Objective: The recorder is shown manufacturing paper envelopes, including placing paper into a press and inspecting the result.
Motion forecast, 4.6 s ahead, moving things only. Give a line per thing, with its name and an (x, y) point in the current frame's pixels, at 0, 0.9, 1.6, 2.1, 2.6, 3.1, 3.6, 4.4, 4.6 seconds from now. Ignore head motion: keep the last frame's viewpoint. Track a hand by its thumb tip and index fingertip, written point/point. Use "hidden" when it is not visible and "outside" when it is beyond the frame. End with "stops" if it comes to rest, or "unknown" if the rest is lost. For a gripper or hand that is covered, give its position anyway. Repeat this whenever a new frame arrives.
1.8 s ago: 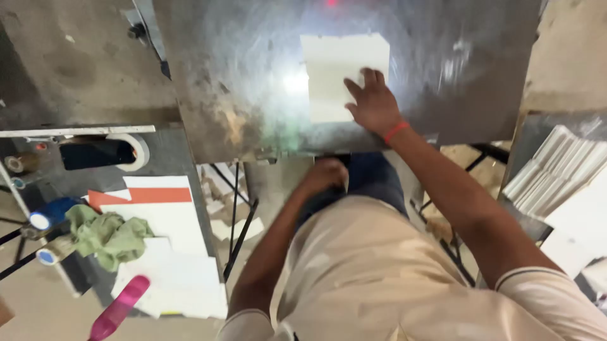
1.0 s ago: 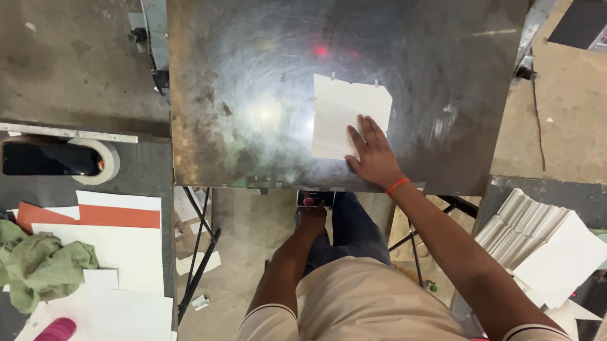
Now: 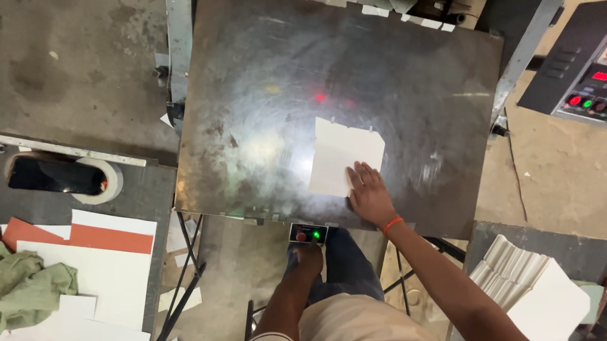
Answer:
white paper envelope blank: (346, 159) (358, 33) hidden hidden (362, 161) (362, 161) (376, 167) (383, 170) (383, 168)
left hand: (318, 255)/(316, 247) (274, 242)/(272, 239) (278, 209)/(276, 209) (274, 198)/(274, 206) (259, 215)/(269, 208) (331, 264)/(323, 268) (317, 179)/(316, 172) (329, 177)/(327, 177) (328, 177)/(324, 175)
right hand: (354, 191)/(350, 168) (378, 35)/(374, 26) (382, 276)/(382, 272) unknown

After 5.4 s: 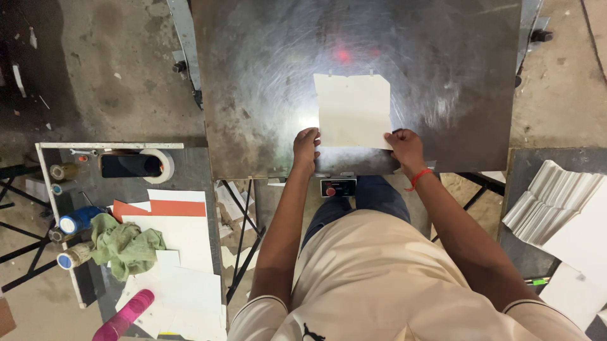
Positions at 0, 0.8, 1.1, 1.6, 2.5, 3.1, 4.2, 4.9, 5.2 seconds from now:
white paper envelope blank: (354, 112) (380, 161) (409, 261) (398, 293) (395, 296) (396, 294) (388, 280) outside outside
left hand: (315, 130)/(316, 129) (340, 146)/(344, 139) (349, 193)/(350, 178) (337, 214)/(338, 199) (333, 211)/(350, 207) (337, 212)/(352, 214) (339, 212)/(352, 199) (334, 232)/(369, 205) (337, 228)/(370, 202)
right hand: (387, 134)/(390, 140) (431, 164)/(432, 155) (487, 188)/(487, 182) (484, 205)/(490, 205) (486, 214)/(487, 215) (487, 215)/(491, 215) (476, 210)/(478, 209) (382, 299)/(384, 242) (403, 287)/(412, 236)

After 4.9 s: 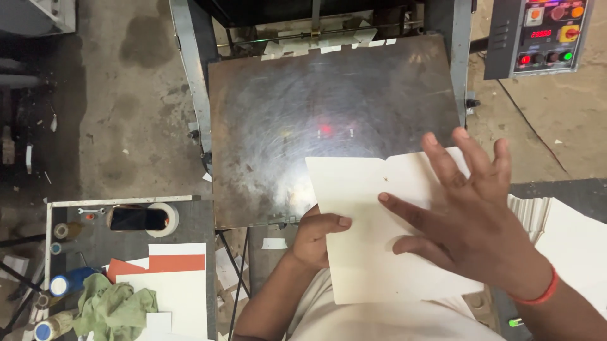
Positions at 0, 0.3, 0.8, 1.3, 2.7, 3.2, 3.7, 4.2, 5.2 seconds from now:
white paper envelope blank: (398, 227) (402, 231) (405, 232) (405, 223) (392, 180) (392, 170) (445, 181) (454, 170) (455, 167)
left hand: (342, 222)/(367, 200) (344, 222)/(367, 200) (346, 221)/(371, 199) (352, 216)/(370, 200) (344, 208)/(353, 177) (330, 206)/(345, 182) (368, 204)/(374, 194) (369, 202)/(371, 151) (361, 208)/(363, 145)
right hand: (391, 247)/(385, 201) (404, 236)/(404, 191) (428, 195)/(430, 168) (434, 187)/(440, 168) (452, 183)/(495, 121) (432, 206)/(419, 191) (493, 196)/(496, 176) (511, 181)/(517, 159) (505, 177)/(515, 161)

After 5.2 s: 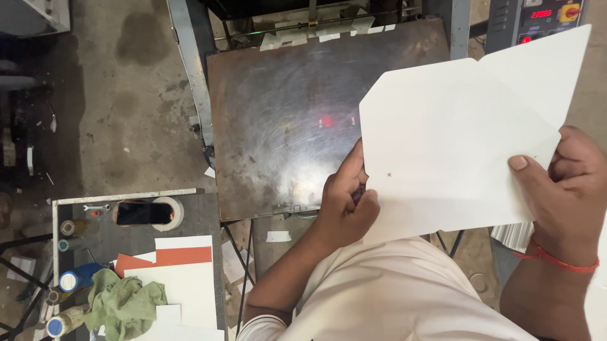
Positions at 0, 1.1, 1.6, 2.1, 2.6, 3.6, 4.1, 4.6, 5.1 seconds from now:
white paper envelope blank: (462, 147) (457, 147) (449, 171) (447, 168) (442, 161) (425, 179) (407, 176) stops
left hand: (366, 193)/(366, 129) (373, 186)/(372, 136) (381, 193)/(383, 155) (383, 193)/(383, 155) (379, 186)/(377, 151) (334, 115)/(315, 70) (349, 151)/(355, 140) (352, 157)/(356, 150) (349, 151)/(356, 143)
right hand: (514, 156)/(525, 138) (508, 158)/(524, 147) (487, 188)/(495, 181) (484, 184)/(491, 175) (474, 172)/(480, 167) (401, 220)/(388, 216) (383, 227)/(371, 234) stops

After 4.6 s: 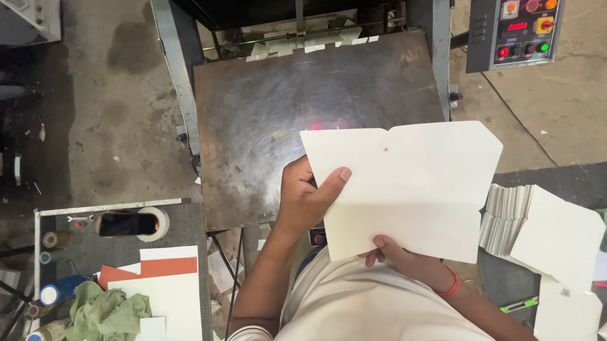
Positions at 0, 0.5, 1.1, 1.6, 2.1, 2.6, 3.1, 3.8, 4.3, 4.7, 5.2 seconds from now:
white paper envelope blank: (402, 193) (399, 190) (401, 190) (401, 192) (398, 187) (396, 186) (398, 190) (363, 197) (371, 199) (371, 199) (347, 140)
left hand: (346, 170)/(350, 162) (343, 164)/(350, 155) (346, 166)/(351, 157) (346, 169)/(351, 159) (341, 162)/(348, 156) (340, 163)/(346, 156) (341, 168)/(347, 158) (316, 194)/(321, 185) (327, 202)/(331, 191) (326, 198)/(330, 189) (310, 188)/(315, 180)
right hand: (377, 237)/(366, 241) (378, 239)/(367, 244) (378, 240)/(368, 248) (377, 239)/(368, 247) (378, 240)/(368, 246) (377, 239)/(367, 247) (376, 235)/(366, 242) (456, 204)/(429, 198) (433, 191)/(435, 192) (434, 191)/(436, 189) (470, 204)/(425, 185)

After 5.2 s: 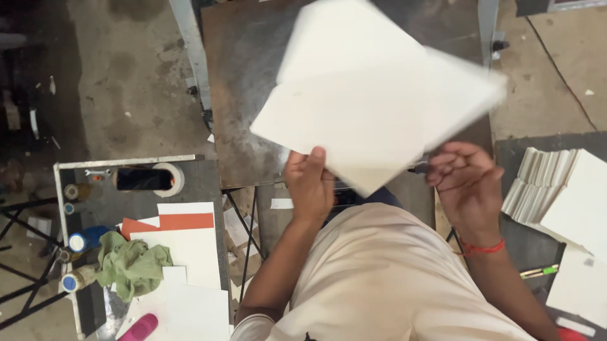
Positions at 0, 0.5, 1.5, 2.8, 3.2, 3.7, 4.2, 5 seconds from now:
white paper envelope blank: (365, 97) (444, 74) (567, 128) outside outside outside outside outside
left hand: (323, 150)/(329, 141) (364, 153)/(371, 142) (454, 232)/(444, 223) (567, 315)/(550, 299) (546, 308)/(523, 295) (553, 313)/(526, 297) (549, 303)/(527, 290) outside
right hand: (502, 169)/(450, 148) (503, 123)/(499, 111) (606, 230)/outside outside outside outside outside outside

